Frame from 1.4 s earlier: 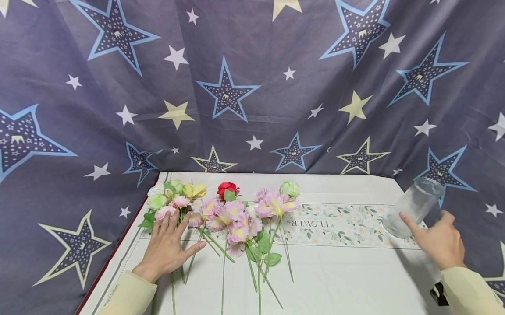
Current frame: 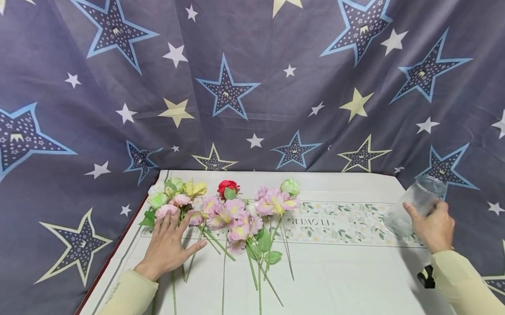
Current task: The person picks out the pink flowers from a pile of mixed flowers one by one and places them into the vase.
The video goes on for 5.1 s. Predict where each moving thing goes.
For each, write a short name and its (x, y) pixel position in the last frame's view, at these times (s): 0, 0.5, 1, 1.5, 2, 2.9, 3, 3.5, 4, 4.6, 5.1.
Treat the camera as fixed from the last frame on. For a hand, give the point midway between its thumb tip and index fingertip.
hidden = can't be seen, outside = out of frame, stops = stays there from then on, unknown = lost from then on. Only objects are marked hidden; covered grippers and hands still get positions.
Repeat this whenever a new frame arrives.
clear glass vase: (415, 204) (408, 204) (394, 205) (382, 206) (369, 207) (349, 207) (347, 207) (338, 206) (334, 205) stops
right hand: (412, 202) (402, 202) (391, 202) (378, 203) (367, 203) (345, 203) (343, 202) (334, 202) (329, 203) stops

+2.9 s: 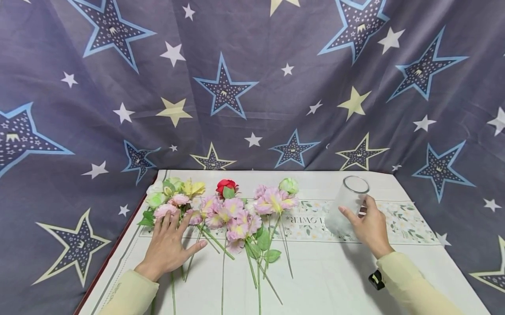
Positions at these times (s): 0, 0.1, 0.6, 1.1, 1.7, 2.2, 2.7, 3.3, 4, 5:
clear glass vase: (347, 205) (345, 205) (337, 205) (332, 204) stops
left hand: (193, 225) (193, 225) (196, 226) (196, 226) (198, 225) (197, 227) (196, 227) (196, 228) (172, 246) (166, 261)
right hand: (344, 201) (341, 201) (333, 200) (327, 201) (326, 202) (327, 201) (335, 208) (315, 228) (309, 232) (310, 233)

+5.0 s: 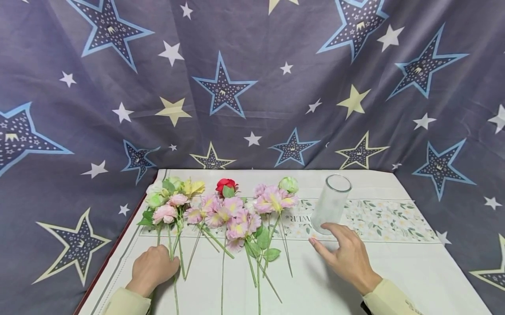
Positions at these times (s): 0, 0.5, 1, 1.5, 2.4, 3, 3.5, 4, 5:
light pink peony stem with two blooms: (169, 210) (168, 210) (167, 205) (170, 186) (185, 159) (208, 155) (226, 147) (239, 144) (255, 147)
left hand: (166, 260) (163, 264) (161, 257) (164, 244) (189, 224) (215, 221) (233, 217) (248, 213) (265, 214)
right hand: (310, 232) (310, 233) (311, 232) (310, 233) (308, 232) (307, 233) (304, 232) (300, 229) (289, 229)

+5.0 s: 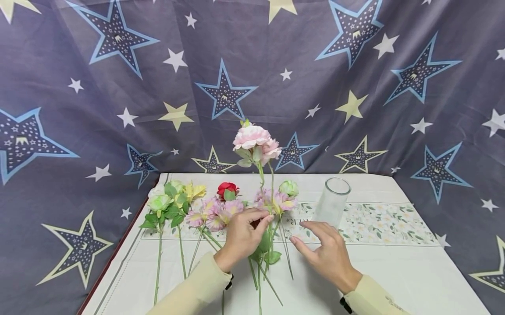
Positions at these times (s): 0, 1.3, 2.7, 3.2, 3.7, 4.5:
light pink peony stem with two blooms: (256, 149) (267, 158) (296, 142) (309, 130) (323, 120) (354, 94)
left hand: (266, 215) (276, 221) (261, 229) (248, 233) (235, 233) (225, 235)
right hand: (289, 230) (275, 229) (289, 217) (300, 210) (310, 200) (329, 180)

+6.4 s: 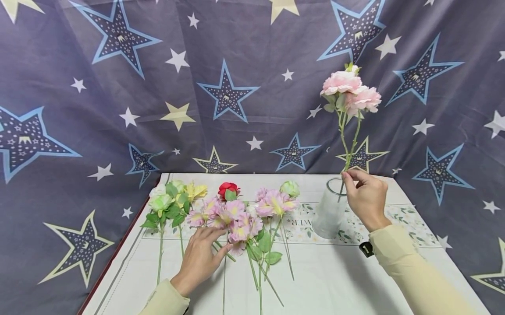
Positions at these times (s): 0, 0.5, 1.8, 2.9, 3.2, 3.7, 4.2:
light pink peony stem with two blooms: (350, 96) (340, 105) (330, 133) stops
left hand: (224, 237) (224, 238) (224, 237) (224, 235) (208, 230) (195, 237) (193, 241)
right hand: (337, 172) (334, 177) (334, 182) (321, 216) (319, 222) (320, 229) (320, 233)

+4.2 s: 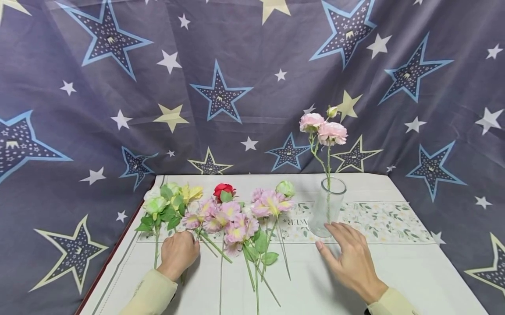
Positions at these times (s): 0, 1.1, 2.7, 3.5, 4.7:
pink and yellow iris stem: (199, 214) (199, 204) hidden (265, 188) (296, 196)
right hand: (315, 232) (314, 233) (302, 232) (287, 231) (274, 219)

